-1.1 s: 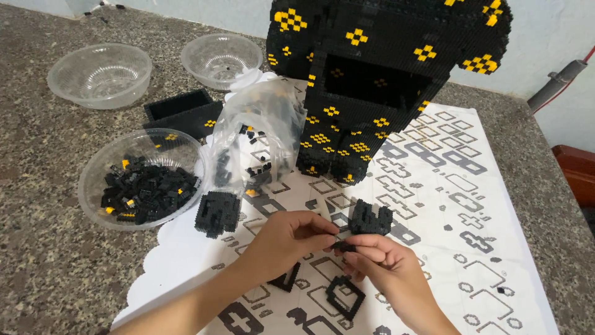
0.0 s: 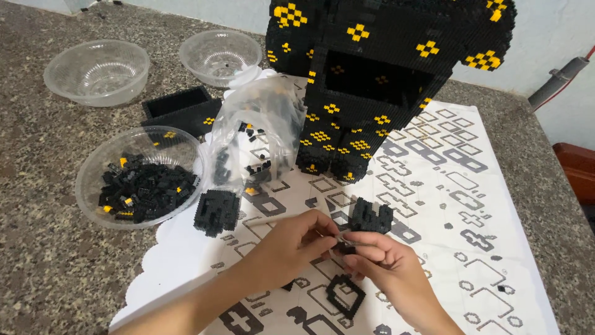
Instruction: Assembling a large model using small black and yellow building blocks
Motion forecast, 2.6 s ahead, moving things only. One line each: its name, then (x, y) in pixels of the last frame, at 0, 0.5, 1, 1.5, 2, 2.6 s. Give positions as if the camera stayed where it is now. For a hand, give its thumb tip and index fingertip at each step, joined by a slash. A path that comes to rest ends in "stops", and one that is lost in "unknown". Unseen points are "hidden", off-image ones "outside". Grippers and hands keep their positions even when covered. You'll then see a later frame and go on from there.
cream plastic brick separator tool: (323, 205) (323, 205) (323, 205) (323, 205) (323, 205) (333, 241)
left hand: (333, 238)/(336, 238) (334, 239)/(337, 240) (335, 238)/(348, 235) (336, 238)/(351, 234) (302, 217)/(305, 207) (323, 237)/(317, 243)
right hand: (350, 258)/(342, 236) (350, 259)/(343, 236) (350, 261)/(343, 236) (353, 258)/(345, 232) (346, 260)/(338, 248) (353, 254)/(344, 247)

